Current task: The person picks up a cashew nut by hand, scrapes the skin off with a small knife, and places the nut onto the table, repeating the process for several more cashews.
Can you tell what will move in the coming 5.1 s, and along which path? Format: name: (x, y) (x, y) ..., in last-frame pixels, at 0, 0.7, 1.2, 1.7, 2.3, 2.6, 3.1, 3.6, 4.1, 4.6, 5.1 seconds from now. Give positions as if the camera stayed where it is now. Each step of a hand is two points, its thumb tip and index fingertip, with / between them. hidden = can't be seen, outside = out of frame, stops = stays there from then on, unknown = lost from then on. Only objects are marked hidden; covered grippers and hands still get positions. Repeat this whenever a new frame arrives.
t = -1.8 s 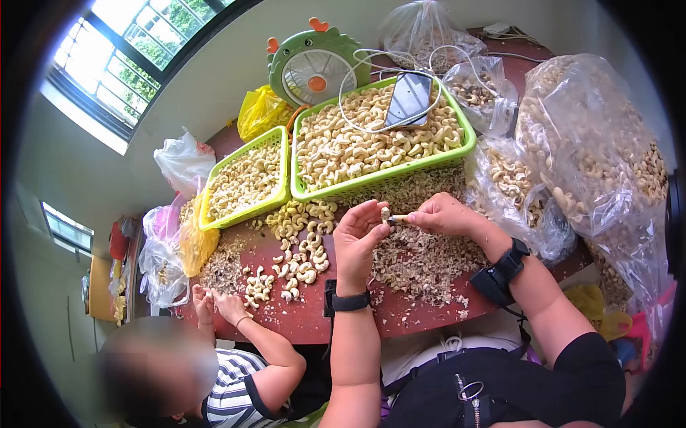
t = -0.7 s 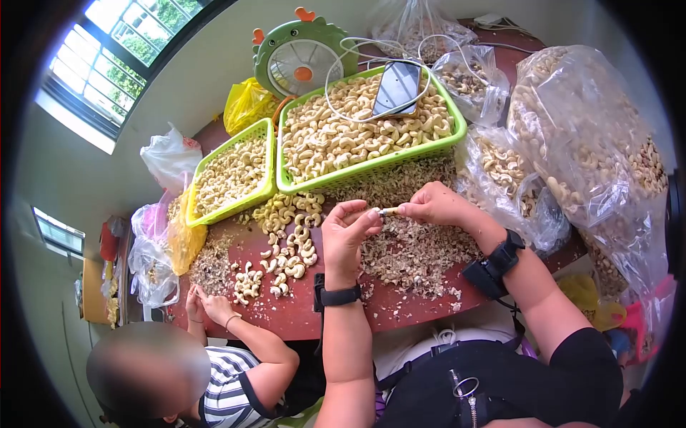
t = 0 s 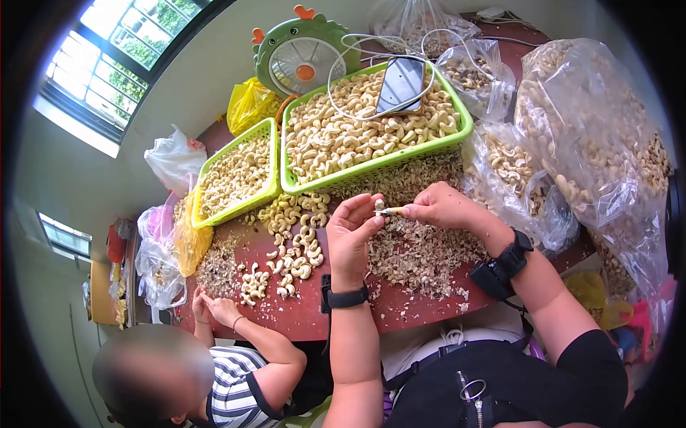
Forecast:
left hand: (380, 218)/(368, 195) (380, 214)/(368, 195) (375, 216)/(368, 195) (375, 216)/(367, 190) (377, 211)/(370, 188) (378, 210)/(371, 189) (374, 208)/(372, 197) (373, 207)/(371, 192) (369, 209)/(371, 193) stops

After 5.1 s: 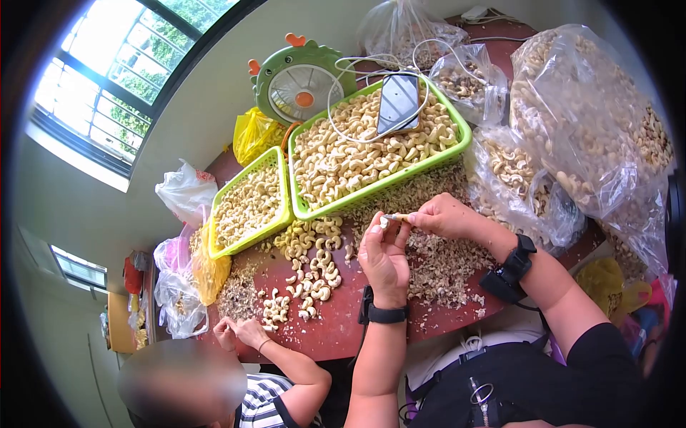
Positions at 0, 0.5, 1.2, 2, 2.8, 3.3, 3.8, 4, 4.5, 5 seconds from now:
small knife with wooden handle: (400, 216) (400, 218) (400, 221) (402, 213) (401, 214) (400, 215) (407, 209) (410, 206) (401, 215) (400, 219)
right hand: (409, 219)/(427, 234) (411, 220)/(430, 236) (412, 222)/(430, 236) (413, 216)/(428, 232) (411, 215)/(431, 230) (407, 215)/(427, 230) (415, 208)/(432, 222) (418, 205)/(435, 219) (408, 218)/(425, 232) (409, 221)/(422, 232)

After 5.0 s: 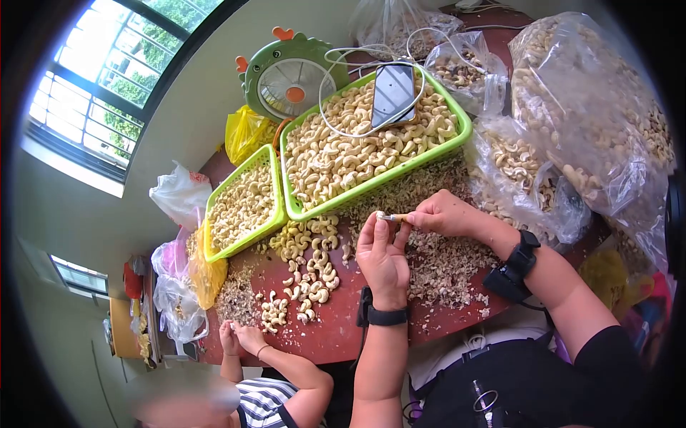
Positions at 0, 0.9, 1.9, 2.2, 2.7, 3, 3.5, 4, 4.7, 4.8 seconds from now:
small knife with wooden handle: (398, 217) (400, 215) (453, 220) (459, 96) (429, 106) (418, 157) (397, 190) (393, 201) stops
cashew nut: (381, 215) (382, 215) hidden hidden hidden (371, 207) (374, 203) (368, 203) (376, 203) (379, 202)
left hand: (379, 224)/(377, 214) (380, 226)/(380, 215) (421, 274)/(432, 268) (307, 200)/(310, 193) (308, 204)/(314, 194) (368, 209)/(368, 201) (367, 211)/(366, 199) (362, 212)/(362, 198) (373, 210)/(373, 202) (376, 209)/(375, 202)
right hand: (408, 219)/(422, 231) (410, 217)/(427, 232) (471, 221)/(494, 227) (464, 121)/(486, 145) (437, 105)/(455, 141) (427, 158)/(445, 188) (409, 193)/(428, 218) (405, 204)/(424, 224) stops

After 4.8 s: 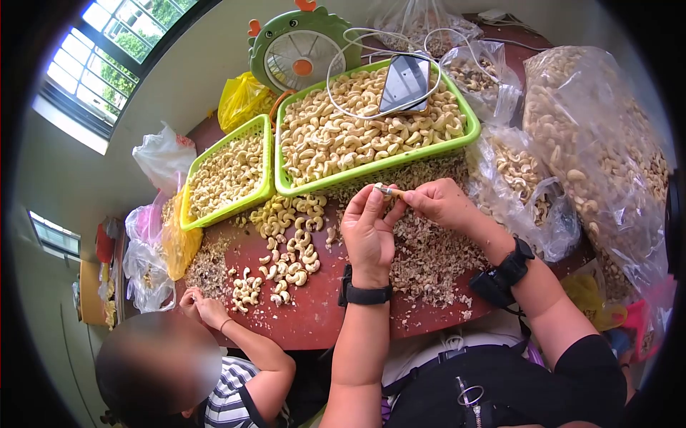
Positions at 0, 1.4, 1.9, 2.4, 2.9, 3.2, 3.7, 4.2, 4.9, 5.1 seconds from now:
small knife with wooden handle: (394, 192) (392, 196) (392, 195) (392, 193) (396, 187) (399, 188) (407, 189) (414, 180) (400, 182) (399, 188)
left hand: (376, 194)/(375, 186) (371, 196)/(372, 185) (368, 195)/(369, 186) (373, 198)/(371, 188) (378, 197)/(375, 189) (372, 194)/(370, 180) (355, 203)/(353, 201) (344, 198)/(351, 183) (375, 200)/(365, 188) (379, 202)/(367, 178)
right hand: (406, 197)/(419, 217) (404, 199)/(420, 221) (401, 199)/(418, 221) (404, 197)/(417, 219) (406, 189)/(417, 213) (409, 190)/(425, 214) (415, 188)/(430, 215) (422, 183)/(437, 212) (417, 187)/(431, 213) (414, 193)/(431, 215)

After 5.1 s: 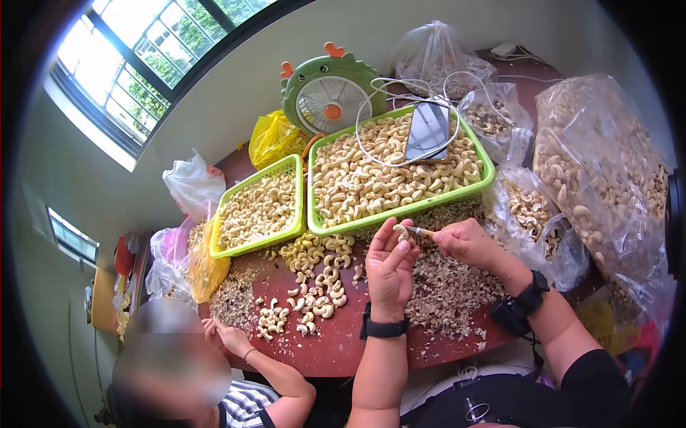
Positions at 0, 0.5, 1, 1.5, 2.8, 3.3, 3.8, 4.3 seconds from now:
small knife with wooden handle: (422, 232) (421, 242) (422, 245) (423, 245) (430, 237) (425, 248) (425, 248) (431, 236)
cashew nut: (401, 231) (402, 236) (406, 240) (409, 238) (416, 245) (410, 242) (406, 240) (412, 245)
left hand: (405, 244)/(394, 222) (408, 248)/(395, 222) (413, 249)/(403, 225) (414, 249)/(404, 225) (414, 250)/(415, 235) (412, 254)/(407, 229) (410, 252)/(401, 227) (413, 255)/(411, 232)
right hand: (435, 236)/(449, 256) (433, 245)/(448, 261) (432, 249)/(446, 265) (433, 249)/(449, 264) (440, 241)/(458, 256) (438, 251)/(458, 265) (436, 251)/(454, 266) (441, 238)/(457, 258)

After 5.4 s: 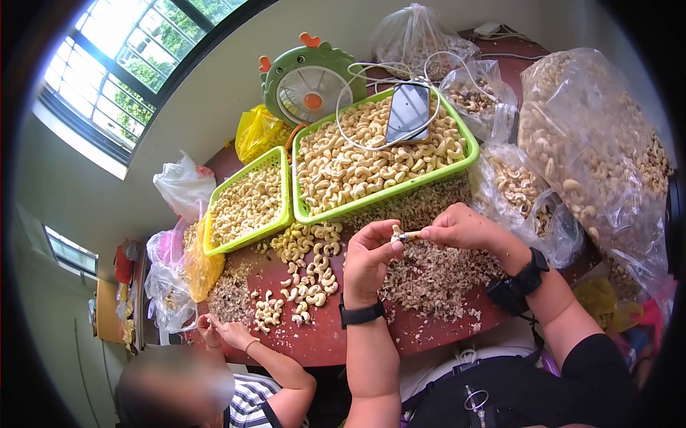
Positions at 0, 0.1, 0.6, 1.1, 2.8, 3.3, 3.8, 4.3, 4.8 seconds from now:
small knife with wooden handle: (412, 234) (411, 235) (416, 219) (439, 192) hidden (404, 218) (390, 218) (391, 229) (389, 228)
cashew nut: (397, 232) (396, 234) (388, 232) (251, 225) hidden hidden hidden hidden hidden
cashew nut: hidden hidden hidden hidden hidden hidden (362, 233) (377, 226) (378, 228)
left hand: (400, 245)/(393, 225) (398, 243)/(393, 226) (395, 239)/(387, 226) (268, 231)/(245, 214) unknown
right hand: (422, 236)/(446, 249) (423, 236)/(446, 249) (428, 222)/(450, 241) (448, 196)/(465, 226) unknown

